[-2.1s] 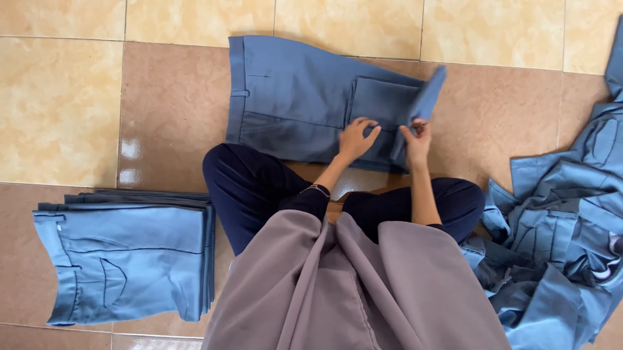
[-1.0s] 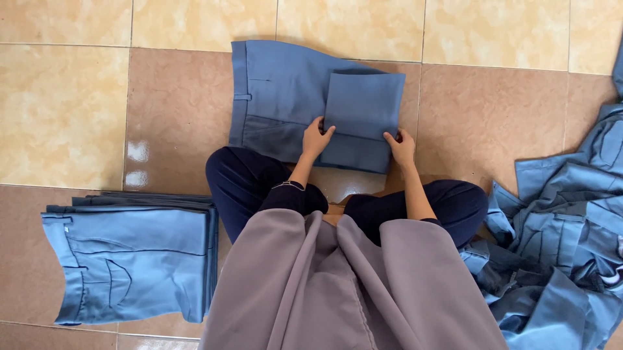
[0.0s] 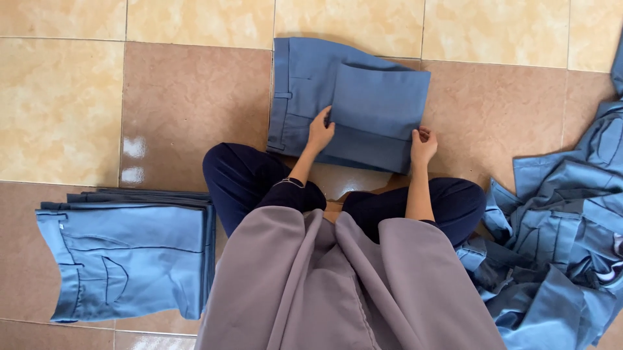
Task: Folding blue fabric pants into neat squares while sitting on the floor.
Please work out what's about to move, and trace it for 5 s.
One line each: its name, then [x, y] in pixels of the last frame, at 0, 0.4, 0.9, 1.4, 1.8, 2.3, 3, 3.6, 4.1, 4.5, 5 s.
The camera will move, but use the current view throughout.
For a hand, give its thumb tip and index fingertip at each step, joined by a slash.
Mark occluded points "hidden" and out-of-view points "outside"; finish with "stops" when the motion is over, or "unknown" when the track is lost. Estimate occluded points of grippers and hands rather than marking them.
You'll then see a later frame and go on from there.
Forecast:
blue fabric pants: [347, 105] [342, 104] [359, 104] [356, 105] [359, 110] [390, 63] [353, 98] [353, 100] [354, 100] [358, 101] [359, 110]
left hand: [332, 124]/[330, 106] [310, 125]/[304, 109] [334, 123]/[329, 113] [302, 116]/[298, 105] [298, 124]/[292, 115] [312, 111]/[314, 106] [312, 151]/[300, 138] [340, 124]/[341, 104] [320, 114]/[303, 94] [314, 105]/[296, 105] [327, 106]/[313, 113]
right hand: [414, 130]/[420, 127] [400, 126]/[404, 130] [424, 128]/[429, 130] [406, 124]/[414, 123] [396, 130]/[409, 123] [420, 62]/[424, 47] [357, 157]/[340, 141] [339, 121]/[349, 101] [378, 119]/[397, 101] [394, 118]/[411, 117] [396, 119]/[400, 121]

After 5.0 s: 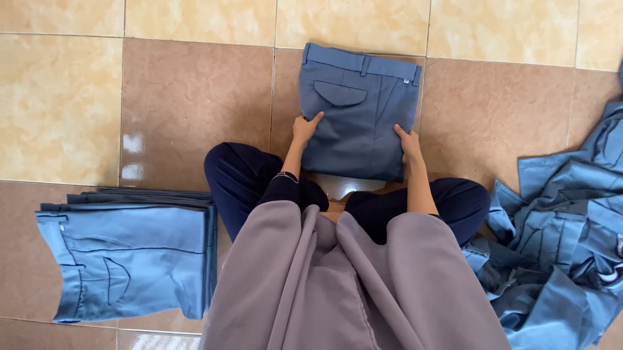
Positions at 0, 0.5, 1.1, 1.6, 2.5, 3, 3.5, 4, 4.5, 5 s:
blue fabric pants: [357, 115] [355, 112] [116, 185] [136, 299] [123, 311] [123, 316] [125, 299] stops
left hand: [325, 111]/[311, 117] [316, 98]/[309, 114] [74, 229]/[97, 241] [151, 326]/[162, 327] [134, 308]/[113, 322] [134, 307]/[113, 321] [150, 206]/[127, 202] [276, 154]/[264, 138] [363, 162]/[357, 142] [457, 228]/[461, 208]
right hand: [395, 124]/[399, 125] [395, 109]/[397, 110] [169, 139]/[169, 123] [144, 263]/[154, 251] [138, 304]/[113, 294] [138, 305]/[113, 296] [173, 208]/[142, 192] [283, 167]/[286, 141] [370, 174]/[387, 152] [464, 235]/[491, 229]

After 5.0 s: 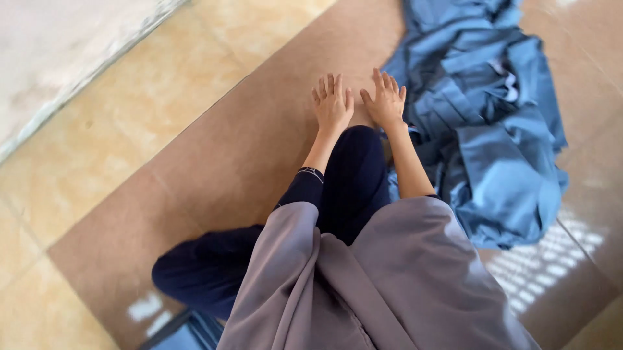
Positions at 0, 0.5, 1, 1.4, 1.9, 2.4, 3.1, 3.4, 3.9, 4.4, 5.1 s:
blue fabric pants: [501, 180] [501, 180] [525, 165] [510, 155] [524, 113] [458, 81] [185, 91] [161, 129] [191, 128] [104, 145] [157, 137]
left hand: [350, 91]/[339, 74] [421, 120]/[417, 105] [457, 117]/[433, 122] [445, 125]/[436, 124] [442, 90]/[435, 90] [401, 80]/[404, 71] [170, 120]/[175, 103] [144, 141]/[169, 143] [189, 152]/[191, 169] [207, 108]/[169, 86] [177, 128]/[153, 142]
right hand: [362, 91]/[376, 69] [437, 141]/[475, 127] [459, 140]/[461, 127] [436, 139]/[443, 126] [434, 158]/[501, 150] [400, 129]/[445, 118] [293, 69]/[306, 38] [227, 118]/[233, 97] [240, 112]/[240, 105] [194, 117]/[180, 97] [246, 80]/[248, 78]

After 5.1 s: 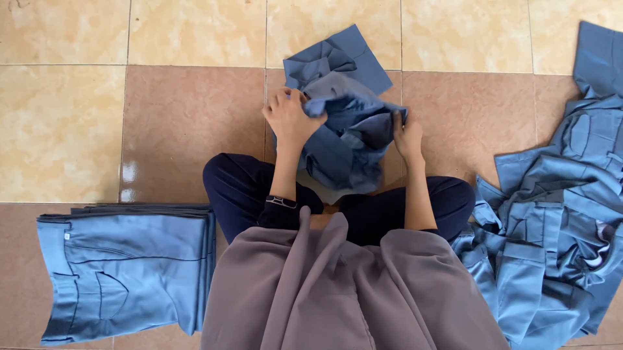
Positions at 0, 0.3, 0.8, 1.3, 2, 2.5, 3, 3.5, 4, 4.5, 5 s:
blue fabric pants: [343, 117] [338, 118] [338, 120] [329, 111] [320, 109] [311, 114] [320, 109] [362, 51] [352, 95] [343, 95] [313, 96]
left hand: [326, 107]/[301, 102] [333, 118]/[325, 86] [291, 106]/[294, 75] [322, 96]/[337, 78] [329, 102]/[352, 91] [309, 107]/[337, 100] [272, 78]/[275, 60] [231, 53]/[224, 57] [260, 144]/[249, 115] [292, 139]/[282, 118] [258, 140]/[240, 116]
right hand: [398, 112]/[399, 111] [377, 119]/[383, 111] [389, 113]/[373, 95] [350, 105]/[349, 91] [355, 114]/[351, 72] [360, 134]/[347, 108] [393, 114]/[391, 106] [500, 79]/[522, 71] [386, 146]/[385, 135] [389, 145]/[386, 134] [364, 143]/[361, 139]

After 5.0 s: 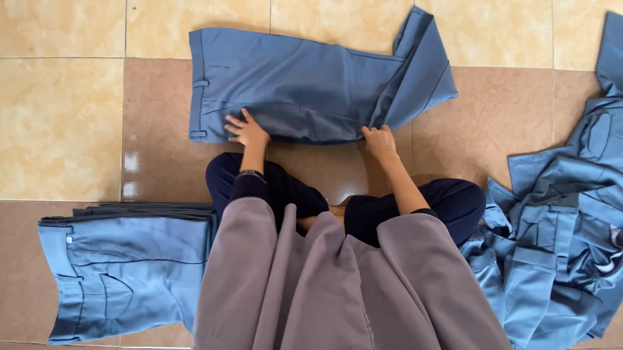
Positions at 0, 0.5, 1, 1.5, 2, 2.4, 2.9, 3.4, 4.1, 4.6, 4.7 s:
blue fabric pants: [316, 87] [315, 86] [291, 85] [285, 92] [291, 99] [292, 98] [267, 94] [302, 94] [291, 98] [267, 100] [265, 100]
left hand: [260, 133]/[241, 109] [297, 133]/[293, 111] [270, 122]/[261, 107] [268, 127]/[256, 109] [313, 153]/[319, 124] [311, 147]/[314, 122] [278, 135]/[272, 117] [297, 143]/[298, 122] [264, 137]/[249, 118] [275, 136]/[275, 112] [291, 139]/[289, 118]
right hand: [370, 136]/[366, 133] [374, 134]/[371, 130] [400, 126]/[401, 121] [388, 135]/[398, 140] [380, 129]/[387, 103] [388, 122]/[399, 109] [381, 113]/[382, 112] [409, 133]/[415, 129] [424, 127]/[427, 141] [420, 132]/[448, 135] [416, 130]/[432, 131]

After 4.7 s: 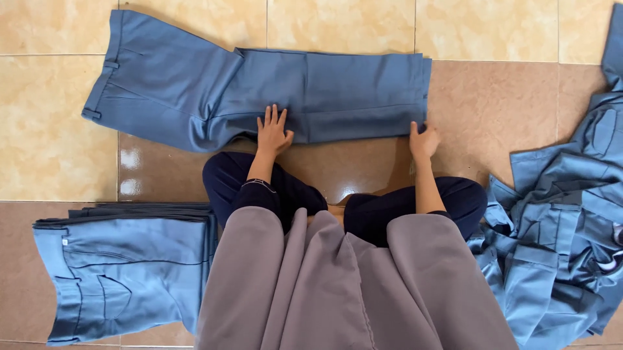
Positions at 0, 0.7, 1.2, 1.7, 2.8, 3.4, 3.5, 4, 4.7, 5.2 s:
blue fabric pants: [261, 92] [265, 97] [266, 98] [284, 99] [259, 97] [249, 98] [249, 98] [265, 99] [277, 102] [272, 103]
left hand: [288, 132]/[285, 111] [299, 133]/[289, 108] [299, 134]/[290, 108] [312, 134]/[305, 108] [377, 130]/[368, 126] [328, 127]/[327, 117] [322, 125]/[320, 118] [347, 136]/[340, 127] [323, 131]/[322, 119] [308, 132]/[303, 123]
right hand: [413, 123]/[429, 123] [427, 125]/[439, 126] [430, 127]/[443, 126] [456, 127]/[463, 134] [369, 146]/[376, 133] [384, 135]/[393, 131] [381, 135]/[390, 131] [405, 133]/[408, 131] [403, 133]/[412, 131] [392, 134]/[400, 130]

